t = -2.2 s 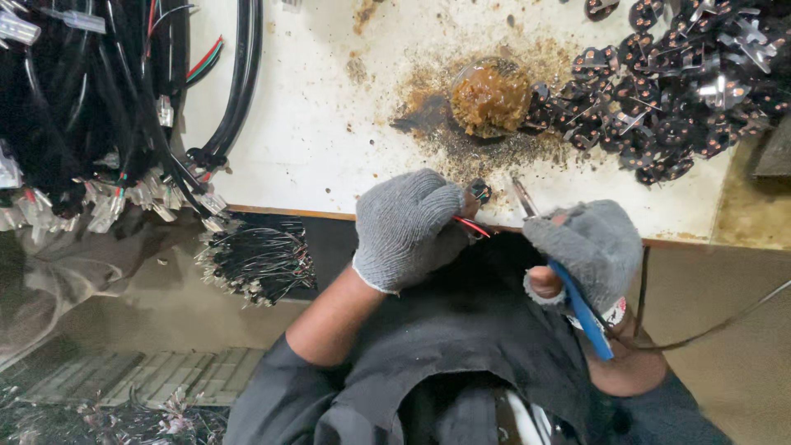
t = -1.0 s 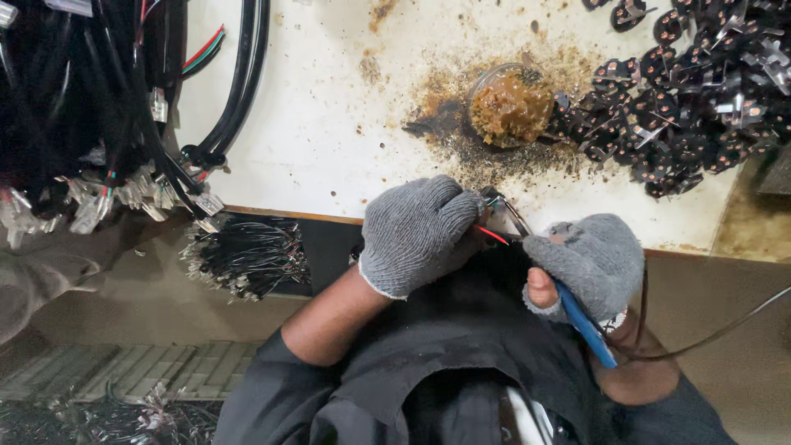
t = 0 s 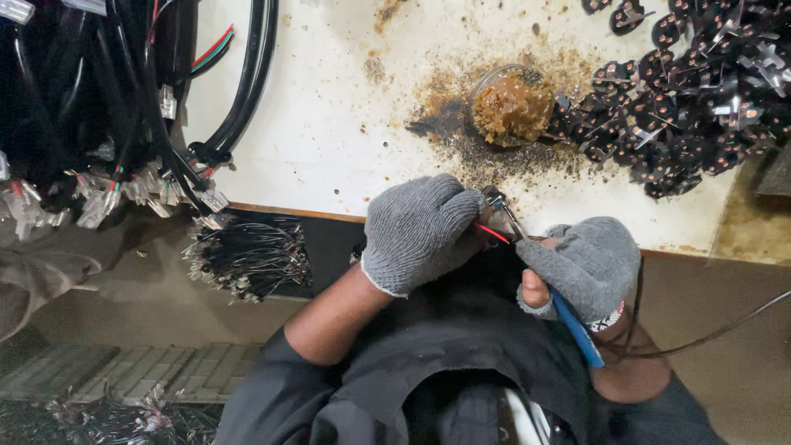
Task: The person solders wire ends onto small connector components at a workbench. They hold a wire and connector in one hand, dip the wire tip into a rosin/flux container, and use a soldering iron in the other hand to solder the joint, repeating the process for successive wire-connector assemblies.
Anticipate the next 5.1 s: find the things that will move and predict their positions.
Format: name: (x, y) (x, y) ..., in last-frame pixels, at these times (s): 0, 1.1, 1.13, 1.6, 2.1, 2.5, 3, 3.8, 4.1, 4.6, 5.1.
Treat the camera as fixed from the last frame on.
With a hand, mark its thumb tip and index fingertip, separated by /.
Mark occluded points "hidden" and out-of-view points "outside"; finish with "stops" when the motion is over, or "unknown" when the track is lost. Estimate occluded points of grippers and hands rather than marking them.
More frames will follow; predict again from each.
blue-handled soldering iron: (552, 290) (582, 261) (591, 261) (576, 229) (592, 250) (597, 258) (593, 255) (591, 251) (594, 250) (625, 240) (610, 221)
black cable with red and green wires and round connector: (481, 221) (483, 219) (482, 218) (483, 215) (486, 224) (481, 237) (481, 222) (477, 218) (477, 214) (412, 141) (442, 99)
left hand: (483, 231)/(471, 216) (482, 226)/(472, 213) (482, 226)/(472, 213) (484, 228)/(474, 208) (489, 235)/(477, 216) (499, 258)/(490, 251) (494, 251)/(493, 243) (497, 252)/(487, 242) (495, 254)/(487, 244) (451, 167)/(431, 176) (469, 123)/(452, 123)
right hand: (521, 268)/(524, 248) (534, 252)/(546, 226) (544, 258)/(550, 222) (515, 214)/(566, 198) (508, 236)/(523, 231) (521, 253)/(597, 235) (508, 248)/(552, 230) (507, 254)/(537, 238) (505, 251)/(542, 234) (542, 222)/(569, 215) (534, 194)/(544, 190)

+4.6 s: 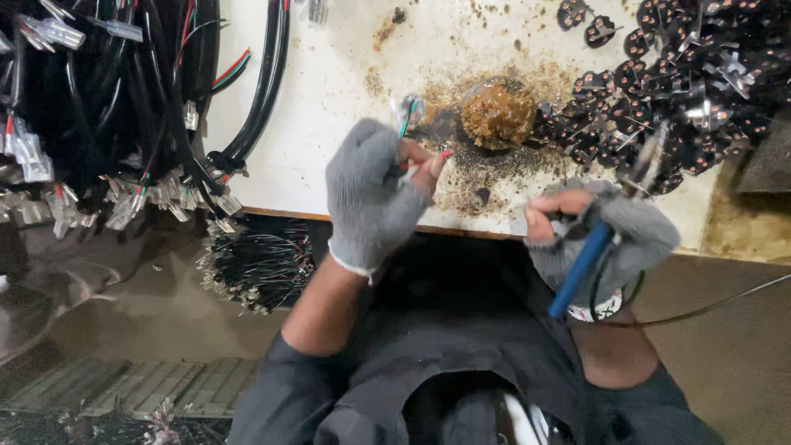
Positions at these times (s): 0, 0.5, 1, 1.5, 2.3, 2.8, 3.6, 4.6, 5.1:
blue-handled soldering iron: (606, 226) (591, 209) (585, 217) (596, 259) (544, 231) (541, 230) (538, 231) (547, 284) (531, 281)
black cable with red and green wires and round connector: (405, 138) (432, 102) (425, 112) (478, 259) (464, 220) (470, 221) (474, 213) (475, 207) (470, 199)
left hand: (442, 162)/(423, 170) (457, 122)/(441, 123) (452, 133)/(437, 136) (501, 300)/(481, 286) (469, 235)/(453, 226) (470, 238)/(455, 228) (467, 233)/(456, 215) (470, 223)/(453, 215) (468, 215)/(456, 203)
right hand: (528, 213)/(553, 205) (520, 188)/(530, 184) (516, 200)/(571, 198) (506, 251)/(525, 227) (474, 252)/(491, 205) (482, 241)/(491, 210) (487, 234)/(494, 206) (513, 279)/(519, 239) (509, 261)/(507, 245)

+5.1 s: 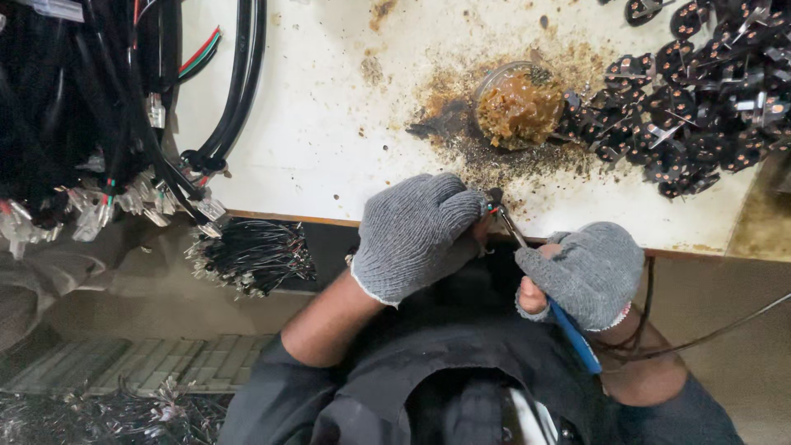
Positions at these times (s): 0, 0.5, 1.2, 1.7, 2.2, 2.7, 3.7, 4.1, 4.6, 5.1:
blue-handled soldering iron: (549, 294) (557, 297) (580, 303) (565, 300) (563, 301) (592, 270) (575, 245) (607, 253) (569, 254) (643, 293)
black cable with red and green wires and round connector: (486, 210) (488, 215) (492, 214) (491, 212) (491, 212) (492, 219) (491, 216) (490, 220) (475, 229) (518, 115)
left hand: (482, 228)/(470, 216) (487, 229)/(472, 220) (491, 231)/(472, 226) (486, 234)/(478, 214) (484, 235)/(480, 215) (490, 234)/(482, 220) (485, 230)/(475, 221) (488, 233)/(476, 224) (461, 256)/(463, 228) (484, 118)/(445, 108)
right hand: (525, 272)/(522, 254) (525, 278)/(526, 256) (542, 287)/(545, 262) (534, 278)/(531, 261) (534, 279)/(533, 258) (540, 276)/(547, 242) (512, 234)/(559, 214) (525, 231)/(582, 219) (511, 231)/(520, 222) (558, 255)/(599, 255)

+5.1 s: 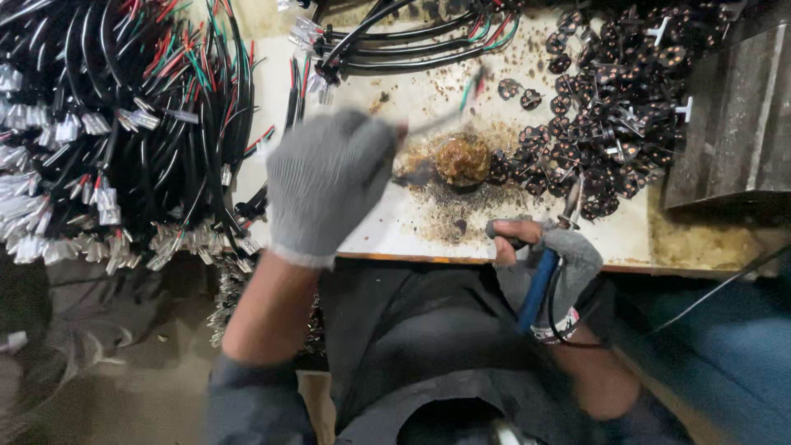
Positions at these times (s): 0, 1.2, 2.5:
blue-handled soldering iron: (551, 256) (531, 254) (516, 243)
small round black connector: hidden (462, 251) (464, 232)
left hand: (409, 128)/(389, 125) (455, 254)/(450, 239) (461, 248)/(457, 239)
right hand: (492, 239)/(515, 231) (471, 255)/(480, 252) (474, 224)/(487, 221)

